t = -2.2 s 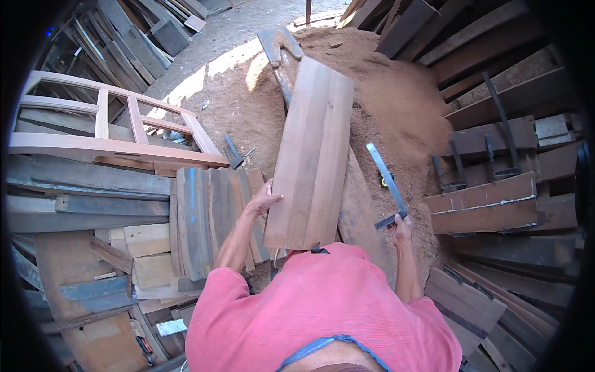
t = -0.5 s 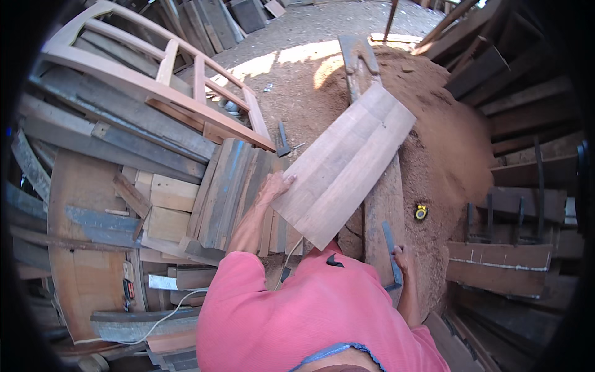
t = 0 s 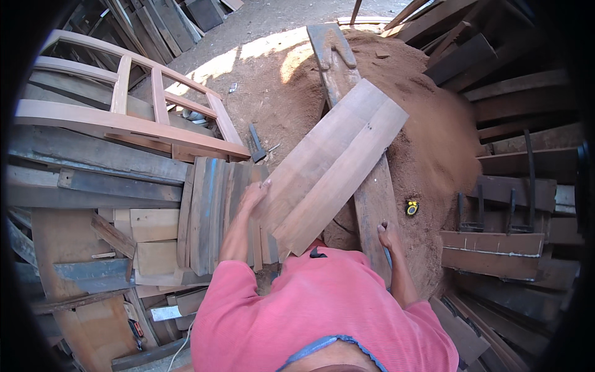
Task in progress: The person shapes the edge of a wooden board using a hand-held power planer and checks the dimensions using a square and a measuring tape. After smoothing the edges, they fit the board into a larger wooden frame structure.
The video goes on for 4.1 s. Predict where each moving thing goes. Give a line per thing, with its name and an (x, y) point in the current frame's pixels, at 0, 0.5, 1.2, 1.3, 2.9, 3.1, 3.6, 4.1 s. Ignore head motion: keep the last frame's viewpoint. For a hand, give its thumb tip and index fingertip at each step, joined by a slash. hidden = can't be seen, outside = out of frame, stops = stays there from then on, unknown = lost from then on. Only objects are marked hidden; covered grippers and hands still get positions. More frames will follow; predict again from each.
wide glued wooden board: (330, 167) (332, 159) (332, 159) (333, 157) (264, 7) outside (124, 20) (82, 57)
left hand: (272, 182)/(264, 187) (277, 178)/(266, 179) (268, 177)/(256, 177) (268, 179)/(255, 178) (241, 110)/(235, 113) (214, 100)/(215, 102) (157, 93)/(160, 94) (120, 107)/(125, 106)
right hand: (380, 227)/(384, 226) (368, 197)/(371, 199) (363, 176)/(349, 176) (363, 175)/(349, 174) (284, 3)/(277, 10) outside outside (89, 20)/(87, 28)

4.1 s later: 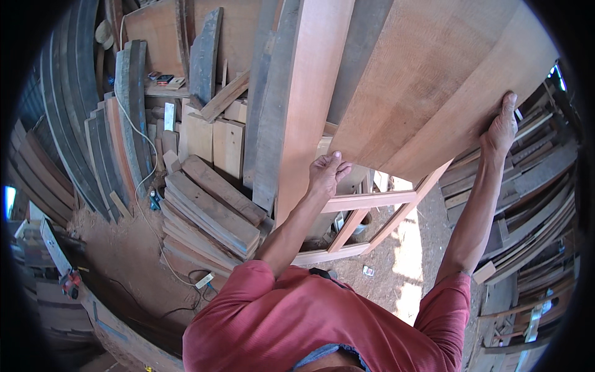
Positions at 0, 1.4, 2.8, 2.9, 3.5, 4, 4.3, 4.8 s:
wide glued wooden board: (442, 79) (396, 39) (363, 44) (358, 40) (355, 37) (352, 29) (354, 25) (366, 28)
left hand: (336, 152)/(336, 160) (324, 148)/(326, 154) (302, 147)/(305, 152) (293, 148)/(294, 153) (293, 149)/(294, 154) (296, 149)/(285, 146) (298, 145)/(281, 123) (299, 101)/(282, 82)
right hand: (509, 93)/(497, 88) (442, 48)/(436, 53) (416, 81)/(416, 81) (412, 85)/(412, 87) (414, 89)/(414, 89) (412, 88)/(412, 90) (411, 86)/(412, 89) (418, 82)/(416, 84)

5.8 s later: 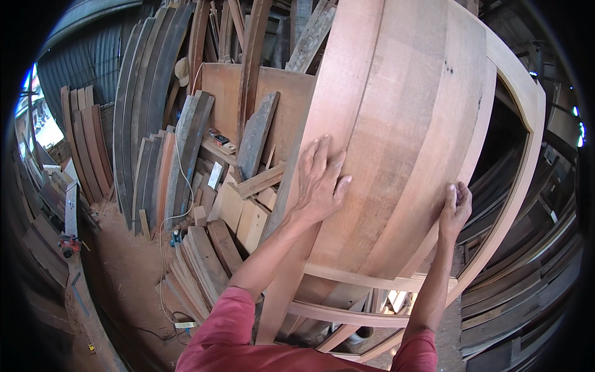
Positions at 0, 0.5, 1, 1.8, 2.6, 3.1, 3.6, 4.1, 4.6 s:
wide glued wooden board: (409, 144) (409, 146) (404, 154) (397, 151) (390, 159) (382, 142) (381, 145) (393, 137) (404, 147)
left hand: (347, 179)/(343, 151) (359, 163)/(352, 135) (350, 161)/(344, 128) (334, 161)/(332, 134) (324, 216)/(315, 203) (305, 254)/(290, 250) (297, 244)/(293, 247) (299, 237)/(304, 247) (308, 240)/(314, 248)
right hand: (451, 186)/(457, 184) (455, 177)/(460, 174) (443, 186)/(457, 172) (471, 226)/(473, 209) (425, 206)/(431, 204) (423, 190)/(435, 190) (435, 181)/(446, 179) (439, 169)/(446, 173) (454, 169)/(449, 172)

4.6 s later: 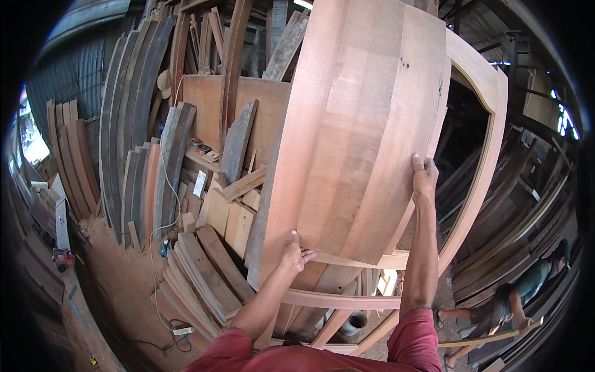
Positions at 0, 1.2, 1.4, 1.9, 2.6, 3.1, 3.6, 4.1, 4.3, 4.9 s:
wide glued wooden board: (372, 139) (453, 197) (463, 199) (453, 191) (453, 187) (448, 171) (447, 171) (429, 167) stops
left hand: (293, 230)/(300, 238) (373, 260)/(372, 263) (387, 256)/(387, 260) (394, 256)/(394, 258) (391, 259)/(391, 260) (388, 257)/(388, 260) (388, 259)/(388, 261) (371, 253)/(374, 258) (366, 253)/(370, 258) (368, 253)/(368, 257)
right hand: (417, 154)/(414, 158) (498, 188)/(489, 188) (504, 190)/(497, 189) (493, 179)/(487, 177) (487, 180)/(480, 179) (476, 183)/(479, 181) (472, 185)/(479, 183) (462, 201)/(464, 203) (462, 204)/(464, 206) (460, 208)/(464, 206)

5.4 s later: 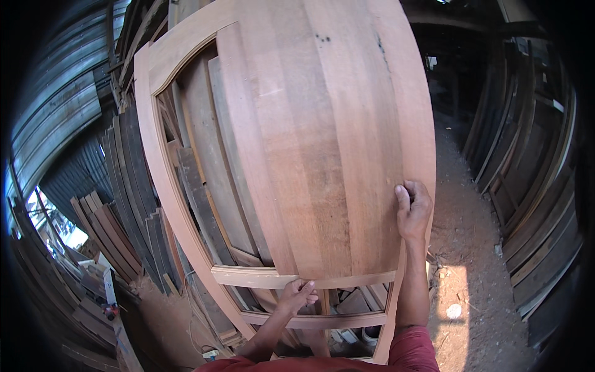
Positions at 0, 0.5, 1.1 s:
wide glued wooden board: (325, 144) (353, 138) (351, 137)
left hand: (310, 280)/(308, 283) (325, 280)/(304, 249) (326, 279)/(305, 249)
right hand: (402, 187)/(406, 185) (415, 183)/(416, 188) (415, 182)/(415, 188)

